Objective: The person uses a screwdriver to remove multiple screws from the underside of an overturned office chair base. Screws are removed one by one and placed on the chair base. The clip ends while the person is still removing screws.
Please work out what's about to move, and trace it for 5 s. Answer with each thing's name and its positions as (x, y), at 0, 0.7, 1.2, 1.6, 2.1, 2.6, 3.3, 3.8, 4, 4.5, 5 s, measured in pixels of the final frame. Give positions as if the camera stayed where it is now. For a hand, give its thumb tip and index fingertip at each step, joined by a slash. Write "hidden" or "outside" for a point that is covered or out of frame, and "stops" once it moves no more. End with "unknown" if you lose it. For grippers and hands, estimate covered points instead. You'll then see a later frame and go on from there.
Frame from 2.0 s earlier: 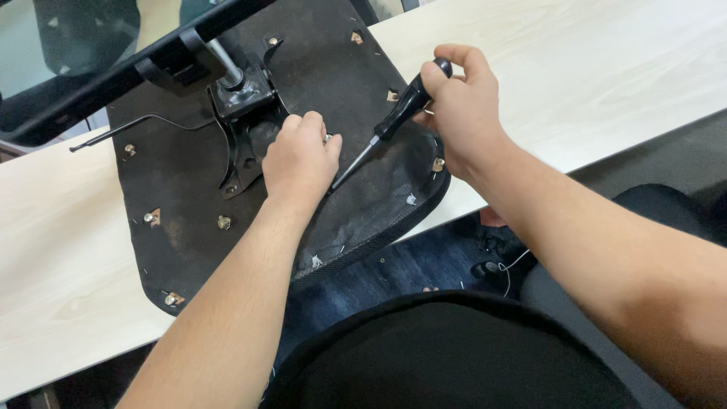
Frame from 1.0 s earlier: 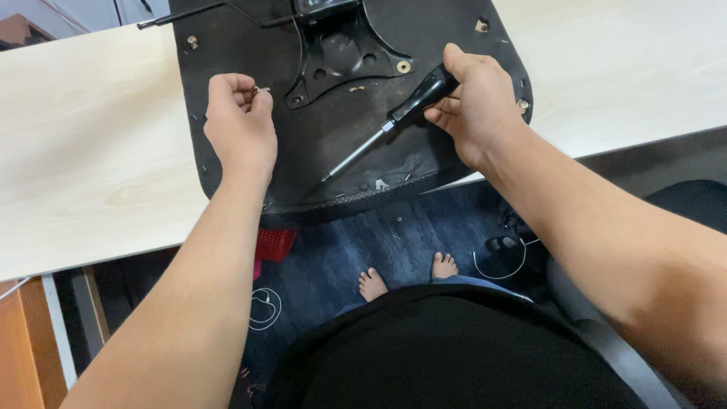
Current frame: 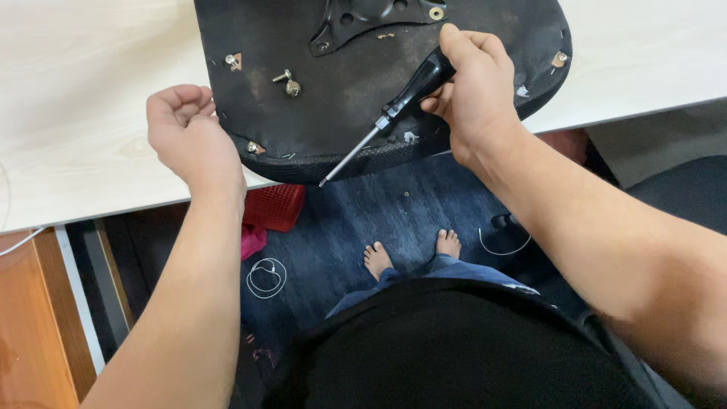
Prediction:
black-handled screwdriver: (398, 108) (386, 97) (301, 64) (254, 68) (221, 64) (191, 73) (209, 79) (206, 90) (187, 86) (182, 99) (172, 106)
left hand: (202, 117)/(198, 90) (230, 147)/(213, 142) (261, 144)/(256, 132) (268, 149)/(259, 141) (269, 154)/(258, 147) (270, 155)/(260, 149) (270, 156)/(257, 147) (269, 155)/(258, 149) (271, 158)/(259, 153) (273, 160)/(260, 159) (275, 158)/(258, 162)
right hand: (449, 29)/(446, 39) (443, 17)/(443, 28) outside/(321, 11) (227, 36)/(222, 1) (181, 64)/outside (168, 86)/(115, 21) (192, 54)/outside (200, 70)/(135, 30) (171, 106)/(79, 31) (164, 138)/(107, 64) (159, 143)/(116, 88)

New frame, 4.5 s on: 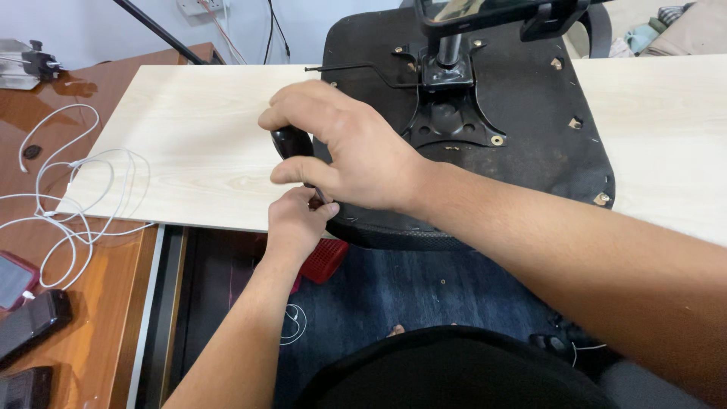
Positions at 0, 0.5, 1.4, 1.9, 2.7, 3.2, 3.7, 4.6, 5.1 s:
black-handled screwdriver: (299, 151) (290, 153) (300, 160) (301, 162) (303, 155) (304, 154) (307, 150) (309, 149) (314, 146)
left hand: (334, 206)/(323, 202) (336, 205)/(321, 204) (336, 208)/(324, 207) (334, 207)/(328, 202) (336, 201)/(329, 197) (328, 161)/(317, 154) (325, 159)/(315, 153) (330, 165)/(315, 160) (334, 159)/(310, 149)
right hand: (277, 173)/(266, 122) (273, 175)/(262, 135) (280, 159)/(272, 131) (280, 144)/(263, 123) (282, 137)/(267, 114) (291, 135)/(275, 114) (305, 130)/(285, 109) (292, 129)/(285, 102) (300, 119)/(287, 98)

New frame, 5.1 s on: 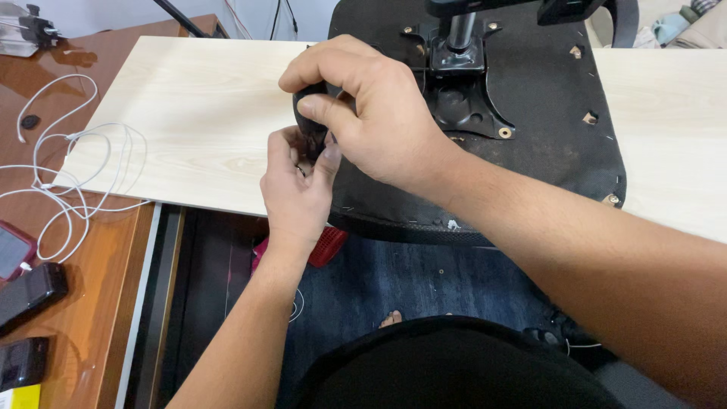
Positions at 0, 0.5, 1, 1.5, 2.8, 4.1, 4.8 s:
right hand: (299, 101)/(285, 78) (297, 100)/(274, 75) (302, 104)/(281, 70) (304, 107)/(286, 83) (304, 113)/(284, 85) (311, 109)/(286, 79) (293, 112)/(279, 89)

